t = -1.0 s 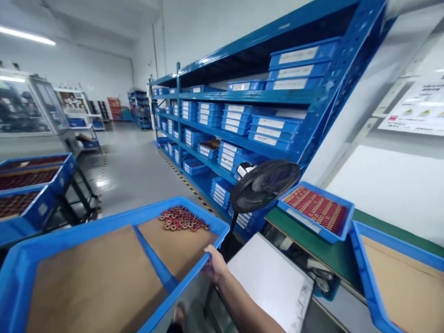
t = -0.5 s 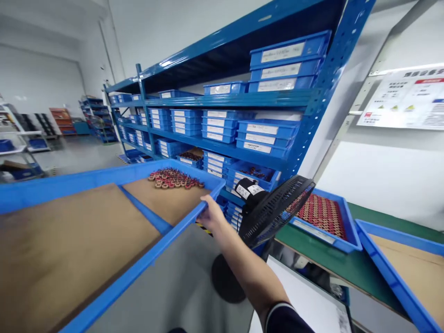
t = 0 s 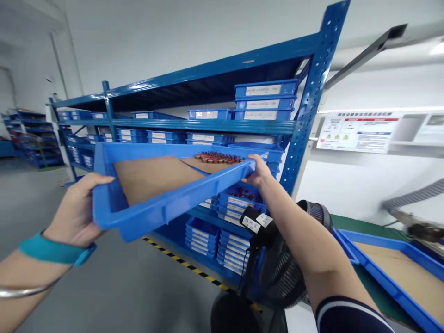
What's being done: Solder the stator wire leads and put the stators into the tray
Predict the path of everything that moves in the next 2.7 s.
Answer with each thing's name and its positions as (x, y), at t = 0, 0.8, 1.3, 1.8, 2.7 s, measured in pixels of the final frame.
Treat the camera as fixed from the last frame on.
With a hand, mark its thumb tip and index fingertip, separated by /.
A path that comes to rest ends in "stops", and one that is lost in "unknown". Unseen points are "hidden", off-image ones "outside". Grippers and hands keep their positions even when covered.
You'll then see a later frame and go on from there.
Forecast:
blue tray with a small pile of stators: (177, 180) (227, 161) (236, 143) (256, 139) (246, 144)
right hand: (247, 156)/(248, 161) (277, 141)/(276, 146) unknown

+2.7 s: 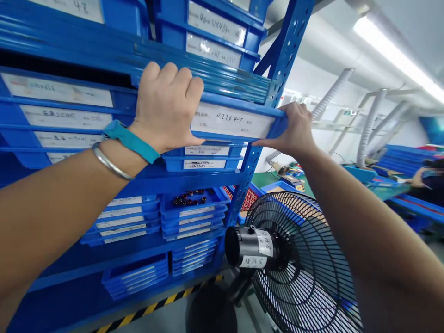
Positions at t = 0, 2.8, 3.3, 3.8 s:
blue tray with a small pile of stators: (219, 118) (207, 112) (202, 112) (201, 110)
left hand: (213, 140)/(203, 103) (163, 84)/(161, 92) (164, 87)/(161, 95) (161, 88)/(163, 89)

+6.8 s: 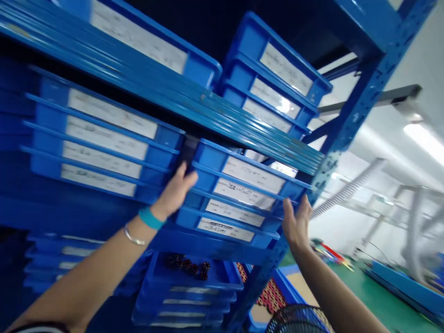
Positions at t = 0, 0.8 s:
left hand: (199, 174)/(192, 162) (66, 187)/(53, 185)
right hand: (285, 197)/(298, 193) (191, 254)/(192, 228)

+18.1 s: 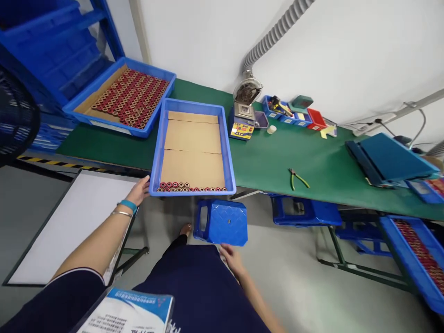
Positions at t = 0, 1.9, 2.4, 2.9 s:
blue cardboard-lined tray with a row of stators: (193, 150) (119, 263) (83, 259) (80, 223)
right hand: (214, 233)/(215, 233) outside (98, 316)/(105, 315) (59, 287)/(68, 288)

